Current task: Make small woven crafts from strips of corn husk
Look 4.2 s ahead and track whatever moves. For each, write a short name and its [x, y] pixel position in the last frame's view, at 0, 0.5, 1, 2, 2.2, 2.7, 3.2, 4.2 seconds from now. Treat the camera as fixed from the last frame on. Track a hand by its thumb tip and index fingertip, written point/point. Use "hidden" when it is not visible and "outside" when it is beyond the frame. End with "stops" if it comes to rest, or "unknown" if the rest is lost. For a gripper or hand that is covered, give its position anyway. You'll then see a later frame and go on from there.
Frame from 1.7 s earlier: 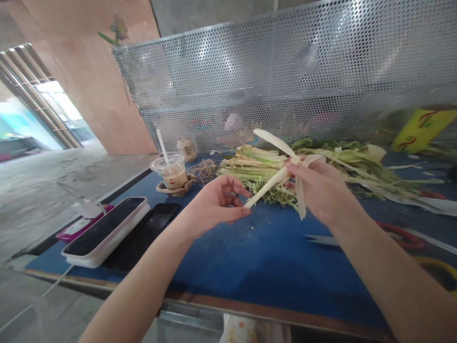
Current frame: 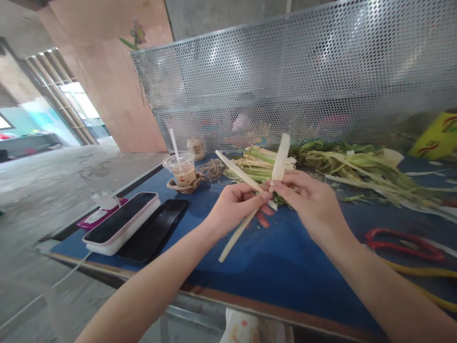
pale woven corn husk strips: [270, 195] [266, 191] [264, 198] [261, 195] [260, 194] [262, 192] [264, 188] [266, 196]
left hand: [273, 195]/[274, 197] [266, 189]/[272, 190] [272, 203]/[269, 175] [249, 175]/[259, 185] [256, 179]/[264, 185] [265, 191]/[264, 201] [267, 199]/[260, 168] [272, 203]/[280, 192]
right hand: [275, 184]/[269, 183] [285, 174]/[279, 176] [261, 195]/[264, 197] [264, 191]/[262, 207] [263, 195]/[264, 203] [270, 197]/[271, 191] [265, 198]/[257, 189] [271, 189]/[267, 189]

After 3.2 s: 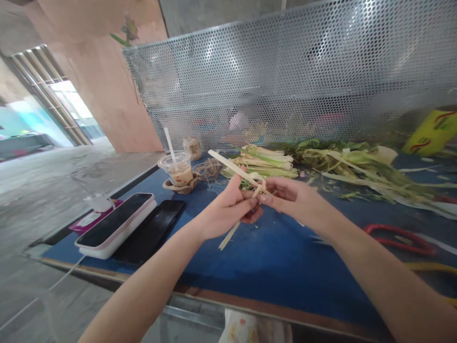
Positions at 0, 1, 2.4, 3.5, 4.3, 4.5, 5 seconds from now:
left hand: [263, 198]/[256, 167] [269, 202]/[277, 191] [247, 179]/[244, 184] [260, 191]/[258, 186] [261, 195]/[258, 198] [259, 191]/[255, 195] [266, 190]/[263, 206]
right hand: [261, 198]/[254, 189] [267, 188]/[263, 188] [262, 191]/[266, 195] [264, 191]/[263, 185] [270, 192]/[272, 201] [272, 191]/[273, 199] [263, 187]/[252, 184]

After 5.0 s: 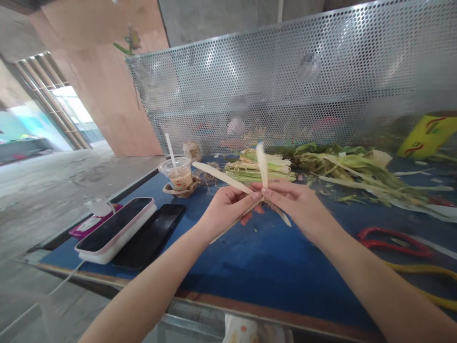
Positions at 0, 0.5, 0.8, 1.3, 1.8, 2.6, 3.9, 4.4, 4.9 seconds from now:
pale woven corn husk strips: [262, 194] [265, 197] [259, 194] [261, 195] [261, 201] [252, 197] [251, 200] [256, 201] [264, 208]
left hand: [265, 194]/[261, 210] [265, 195]/[263, 205] [257, 189]/[247, 191] [260, 191]/[248, 194] [269, 208]/[263, 192] [256, 193]/[255, 195] [259, 201]/[259, 201] [260, 206]/[263, 203] [266, 217]/[270, 210]
right hand: [261, 191]/[251, 188] [268, 187]/[260, 187] [260, 193]/[257, 191] [261, 196]/[266, 200] [263, 192]/[263, 194] [273, 211]/[250, 208] [264, 214]/[253, 199] [265, 200]/[258, 204] [265, 202]/[265, 200]

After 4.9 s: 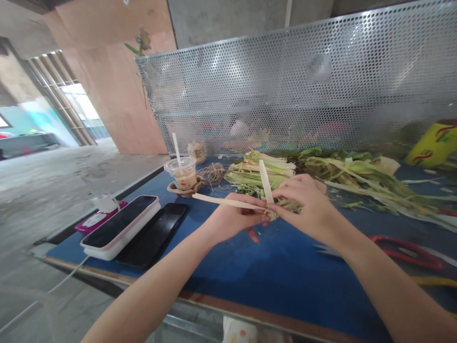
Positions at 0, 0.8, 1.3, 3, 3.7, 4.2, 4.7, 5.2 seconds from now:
pale woven corn husk strips: [270, 212] [268, 212] [264, 214] [260, 222] [274, 204] stops
left hand: [273, 220]/[276, 214] [270, 214]/[270, 216] [277, 219]/[271, 223] [273, 209]/[275, 217] [269, 203]/[273, 208] [269, 198]/[271, 207] [272, 202]/[278, 203] [274, 212]/[281, 195]
right hand: [271, 205]/[271, 203] [286, 211]/[274, 218] [269, 212]/[269, 217] [264, 218]/[257, 223] [282, 209]/[274, 208] [284, 206]/[278, 205] [282, 206]/[283, 210] [284, 199]/[289, 205]

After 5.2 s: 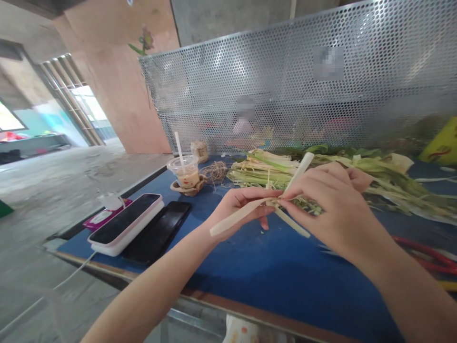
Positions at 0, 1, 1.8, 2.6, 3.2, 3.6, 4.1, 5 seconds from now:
pale woven corn husk strips: [274, 202] [273, 199] [270, 194] [292, 186] [287, 190] [279, 193] [274, 203] [263, 198]
left hand: [276, 211]/[284, 194] [275, 206]/[270, 171] [270, 200]/[264, 181] [272, 211]/[246, 165] [278, 211]/[270, 200] [275, 211]/[265, 216] [280, 217]/[267, 188] [268, 199]/[268, 200]
right hand: [286, 197]/[291, 204] [284, 197]/[289, 196] [269, 204]/[266, 178] [285, 189]/[290, 185] [283, 193]/[286, 188] [279, 195]/[280, 193] [275, 189]/[259, 181] [294, 210]/[294, 208]

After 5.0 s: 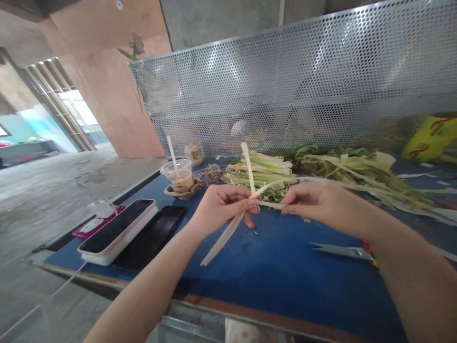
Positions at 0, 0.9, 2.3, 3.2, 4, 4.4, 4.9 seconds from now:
pale woven corn husk strips: [254, 199] [256, 196] [267, 199] [257, 202] [263, 204] [266, 204] [267, 208]
left hand: [258, 200]/[259, 201] [249, 193]/[246, 195] [276, 205]/[275, 214] [263, 199]/[262, 212] [261, 198]/[259, 182] [264, 209]/[258, 185] [266, 217]/[266, 195]
right hand: [284, 210]/[284, 208] [254, 205]/[249, 196] [268, 193]/[260, 192] [265, 207]/[268, 183] [264, 213]/[254, 202] [264, 211]/[262, 207] [265, 205]/[268, 212]

